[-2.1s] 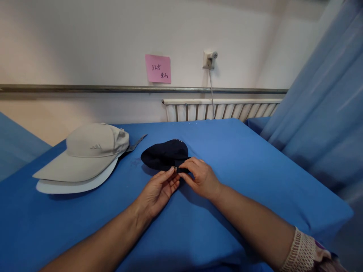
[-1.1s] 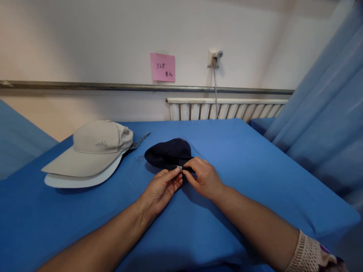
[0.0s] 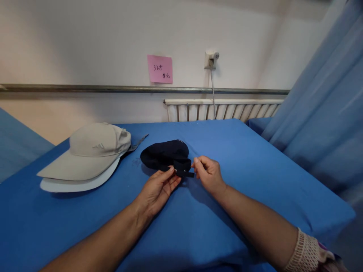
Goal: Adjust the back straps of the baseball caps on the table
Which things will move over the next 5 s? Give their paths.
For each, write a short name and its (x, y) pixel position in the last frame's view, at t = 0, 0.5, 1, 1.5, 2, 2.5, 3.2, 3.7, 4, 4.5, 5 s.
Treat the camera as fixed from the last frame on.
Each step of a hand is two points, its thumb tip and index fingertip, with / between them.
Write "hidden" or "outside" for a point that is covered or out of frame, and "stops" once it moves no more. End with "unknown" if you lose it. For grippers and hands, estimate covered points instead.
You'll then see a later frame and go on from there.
dark navy baseball cap: (166, 155) (164, 151) (168, 154) (164, 154) (166, 153) (169, 146) stops
left hand: (174, 169)/(172, 169) (170, 166)/(168, 166) (189, 189)/(187, 186) (178, 176)/(184, 173) (171, 177)/(177, 175) (168, 163)/(169, 163) (173, 171)/(172, 155) (171, 163)/(174, 161) (171, 162)/(171, 161) stops
right hand: (195, 160)/(193, 169) (184, 164)/(184, 172) (192, 159)/(195, 163) (190, 157)/(192, 159) (182, 148)/(182, 145) (176, 166)/(174, 158) (178, 161)/(180, 160) (174, 166)/(179, 160) (177, 163)/(177, 162) (176, 163)/(175, 164) (175, 165)/(177, 165)

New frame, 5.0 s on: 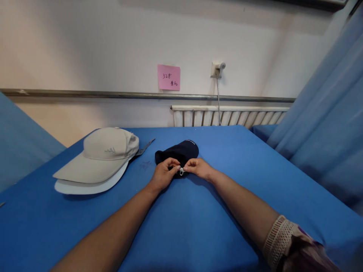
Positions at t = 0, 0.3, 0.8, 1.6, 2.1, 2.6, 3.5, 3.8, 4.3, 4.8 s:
left hand: (180, 167)/(179, 165) (178, 167)/(180, 164) (179, 172)/(180, 170) (177, 167)/(174, 167) (176, 165)/(174, 164) (176, 165)/(171, 165) (175, 166)/(178, 163) (176, 166)/(175, 161) (177, 167)/(177, 164) (175, 165)/(178, 165)
right hand: (183, 170)/(185, 170) (184, 170)/(184, 170) (185, 174)/(184, 178) (185, 170)/(183, 171) stops

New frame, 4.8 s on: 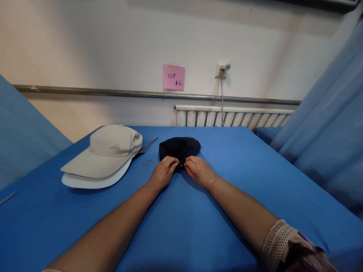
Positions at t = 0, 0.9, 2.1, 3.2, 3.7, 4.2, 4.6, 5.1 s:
left hand: (177, 163)/(180, 164) (177, 163)/(180, 161) (175, 166)/(180, 166) (179, 165)/(182, 164) (179, 168)/(184, 164) (182, 171)/(182, 166) (182, 168)/(181, 164) (180, 165)/(179, 167)

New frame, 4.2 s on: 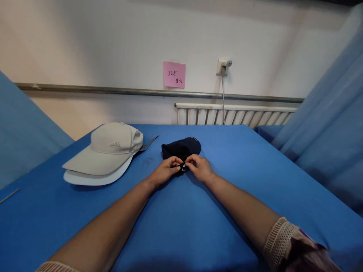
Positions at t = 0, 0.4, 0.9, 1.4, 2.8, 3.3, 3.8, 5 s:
left hand: (182, 169)/(182, 164) (182, 166)/(181, 162) (180, 163)/(179, 165) (179, 161)/(177, 163) (182, 166)/(182, 167) (182, 168)/(182, 165) (178, 170)/(182, 166) (179, 173)/(180, 175)
right hand: (187, 163)/(186, 163) (185, 165)/(186, 166) (186, 166)/(186, 168) (189, 164)/(189, 166) (192, 167)/(188, 165) (188, 166)/(185, 160) (190, 166)/(189, 166) (195, 175)/(192, 167)

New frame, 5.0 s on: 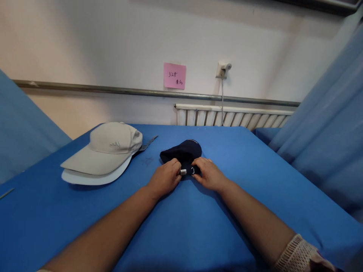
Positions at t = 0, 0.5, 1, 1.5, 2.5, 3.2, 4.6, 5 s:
dark navy baseball cap: (183, 154) (182, 153) (182, 158) (181, 159) (183, 162) (183, 163) stops
left hand: (179, 173)/(179, 175) (187, 175)/(189, 173) (170, 164)/(172, 161) (170, 175)/(173, 171) (172, 162)/(174, 162) (173, 163)/(174, 162) (177, 160)/(185, 151) (177, 161)/(185, 151)
right hand: (194, 176)/(192, 167) (191, 175)/(191, 168) (191, 174)/(192, 170) (198, 178)/(195, 176) (192, 172)/(191, 173) (195, 167)/(195, 166) (189, 172)/(187, 170) (189, 172)/(187, 171)

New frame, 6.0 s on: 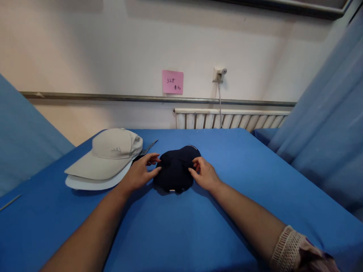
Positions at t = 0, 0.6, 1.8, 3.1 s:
dark navy baseball cap: (176, 169) (178, 169) (179, 176) (178, 175)
left hand: (160, 167)/(160, 155) (167, 164)/(167, 150) (164, 151)/(164, 146) (151, 166)/(152, 166)
right hand: (191, 169)/(193, 163) (193, 167)/(192, 167) (207, 162)/(208, 163) (208, 167)/(210, 169)

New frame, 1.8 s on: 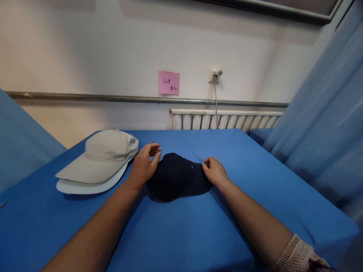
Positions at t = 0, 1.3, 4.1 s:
dark navy baseball cap: (176, 178) (175, 176) (232, 131)
left hand: (160, 153)/(160, 147) (147, 169)/(148, 168) (166, 178)/(168, 178)
right hand: (204, 163)/(205, 164) (205, 168)/(207, 170) (237, 142)/(237, 143)

